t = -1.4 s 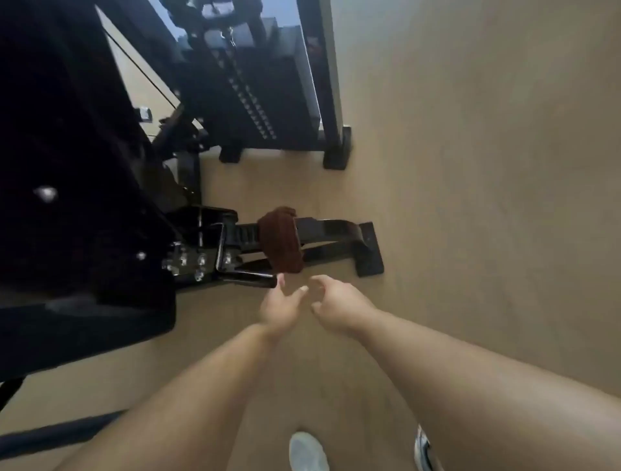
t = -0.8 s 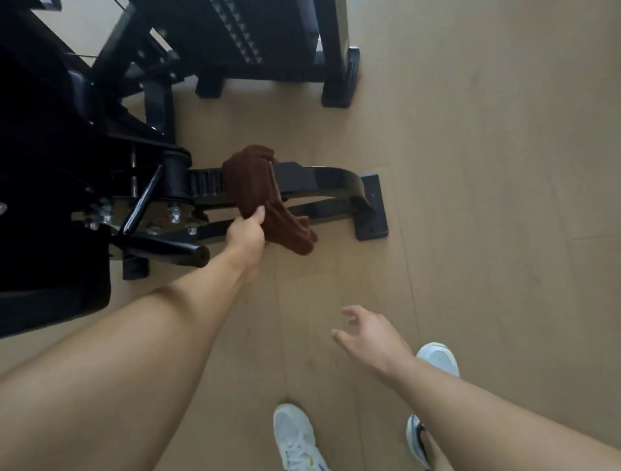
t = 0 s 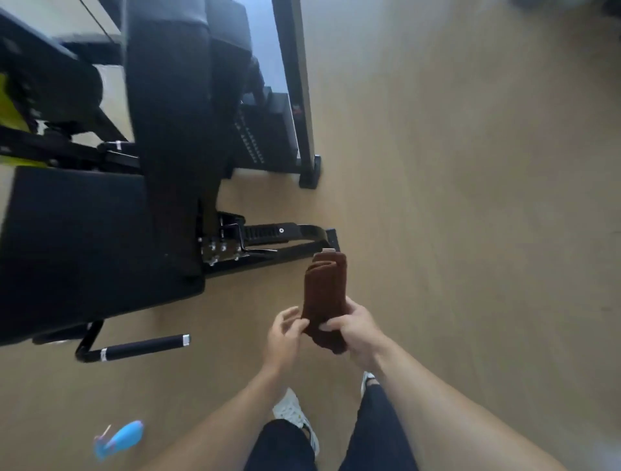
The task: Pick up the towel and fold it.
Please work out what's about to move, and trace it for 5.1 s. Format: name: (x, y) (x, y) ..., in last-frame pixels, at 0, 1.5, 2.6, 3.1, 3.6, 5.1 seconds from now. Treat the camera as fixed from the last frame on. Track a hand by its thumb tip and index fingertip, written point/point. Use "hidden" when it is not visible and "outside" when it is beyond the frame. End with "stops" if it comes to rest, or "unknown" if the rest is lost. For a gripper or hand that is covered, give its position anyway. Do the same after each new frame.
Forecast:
brown towel: (325, 296) outside outside outside outside outside
left hand: (310, 319)/(307, 312) outside outside outside outside outside/(10, 311)
right hand: (322, 334)/(323, 309) (61, 232)/(38, 239) outside outside outside outside

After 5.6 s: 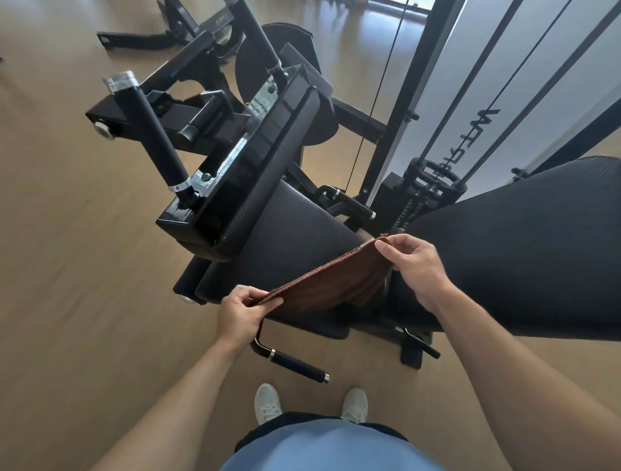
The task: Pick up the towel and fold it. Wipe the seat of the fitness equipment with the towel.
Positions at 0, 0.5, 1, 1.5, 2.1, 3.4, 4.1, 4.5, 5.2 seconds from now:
brown towel: (330, 284) (329, 290) (313, 316) (316, 307) (303, 294) (266, 284) (288, 250) (297, 260) (302, 305)
left hand: (282, 301)/(270, 300) (285, 289)/(279, 300) (313, 299)/(310, 299) (313, 290)/(317, 295) (289, 274)/(293, 279) (235, 275)/(232, 256) (287, 254)/(286, 235) (300, 266)/(298, 245) (300, 314)/(297, 294)
right hand: (378, 242)/(380, 246) (386, 244)/(389, 254) (322, 300)/(322, 300) (320, 301)/(323, 299) (330, 269)/(331, 270) (270, 309)/(274, 293) (292, 260)/(299, 243) (305, 274)/(305, 259) (304, 320)/(307, 300)

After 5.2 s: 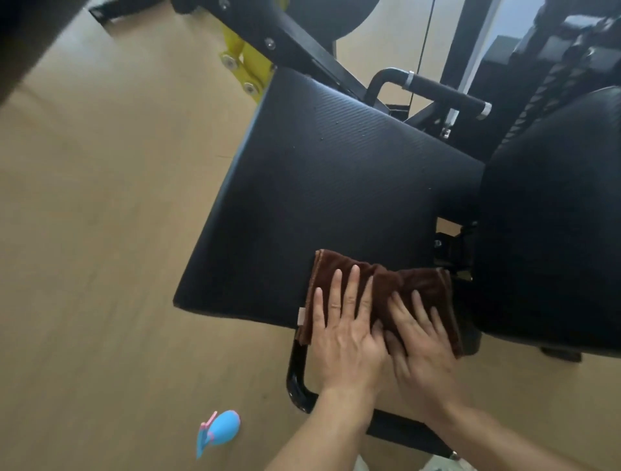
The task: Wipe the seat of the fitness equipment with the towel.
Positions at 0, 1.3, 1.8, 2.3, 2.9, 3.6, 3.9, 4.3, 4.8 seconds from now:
brown towel: (378, 301) (293, 100) (360, 117) (397, 204) (408, 192) (426, 144) (430, 143) (424, 136) (322, 168)
left hand: (378, 320)/(364, 280) (283, 109)/(261, 86) (371, 124)/(359, 93) (405, 217)/(407, 182) (419, 202)/(422, 169) (445, 157)/(453, 131) (452, 144)/(447, 140) (454, 137)/(446, 138) (312, 178)/(305, 160)
right hand: (388, 330)/(387, 291) (299, 110)/(286, 86) (378, 135)/(373, 109) (408, 230)/(413, 200) (421, 206)/(442, 182) (443, 162)/(469, 149) (448, 157)/(470, 145) (445, 155)/(460, 141) (327, 177)/(319, 150)

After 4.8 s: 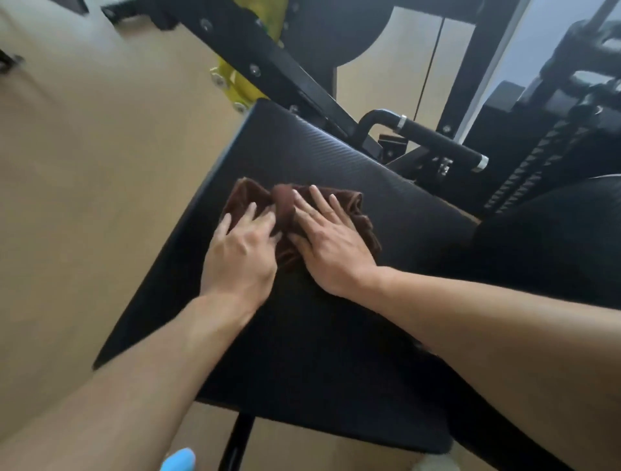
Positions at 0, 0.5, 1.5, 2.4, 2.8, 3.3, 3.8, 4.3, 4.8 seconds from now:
brown towel: (289, 219) (320, 384) (269, 358) (263, 397) (175, 321) (202, 212) (269, 127) (372, 174) (299, 166)
left hand: (275, 233)/(271, 208) (307, 426)/(312, 370) (267, 379)/(253, 320) (242, 428)/(243, 359) (114, 337)/(127, 295) (170, 224)/(186, 205) (260, 123)/(258, 99) (390, 190)/(393, 155) (297, 180)/(286, 147)
right hand: (293, 231)/(289, 197) (337, 420)/(339, 370) (282, 376)/(285, 331) (251, 438)/(242, 384) (123, 363)/(124, 301) (168, 234)/(167, 199) (274, 144)/(271, 107) (390, 201)/(404, 167) (313, 193)/(308, 152)

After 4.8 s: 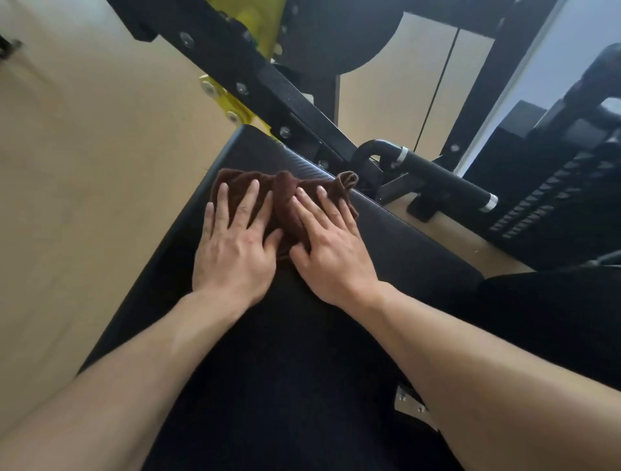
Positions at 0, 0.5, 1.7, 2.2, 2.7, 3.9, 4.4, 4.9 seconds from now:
brown towel: (281, 209) (434, 240) (263, 369) (342, 218) (288, 314) outside outside hidden
left hand: (278, 226)/(268, 186) (433, 257)/(435, 221) (239, 247)/(242, 222) (264, 236)/(264, 205) (273, 202)/(273, 182) (277, 448)/(279, 394) outside unknown
right hand: (296, 240)/(293, 192) (421, 270)/(457, 245) (231, 407)/(250, 324) (349, 206)/(357, 176) (300, 310)/(273, 281) outside/(284, 462) outside unknown

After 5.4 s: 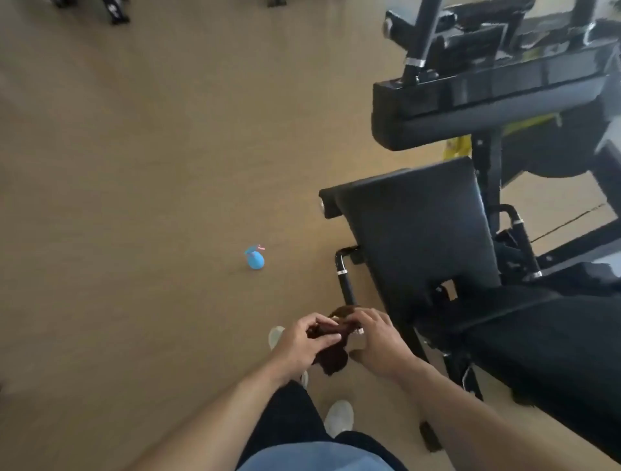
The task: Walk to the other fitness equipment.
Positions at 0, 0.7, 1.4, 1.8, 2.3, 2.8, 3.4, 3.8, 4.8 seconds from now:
brown towel: (333, 342) outside outside outside hidden hidden hidden hidden hidden
left hand: (340, 336)/(337, 329) outside outside outside unknown
right hand: (350, 354)/(342, 320) outside outside outside unknown

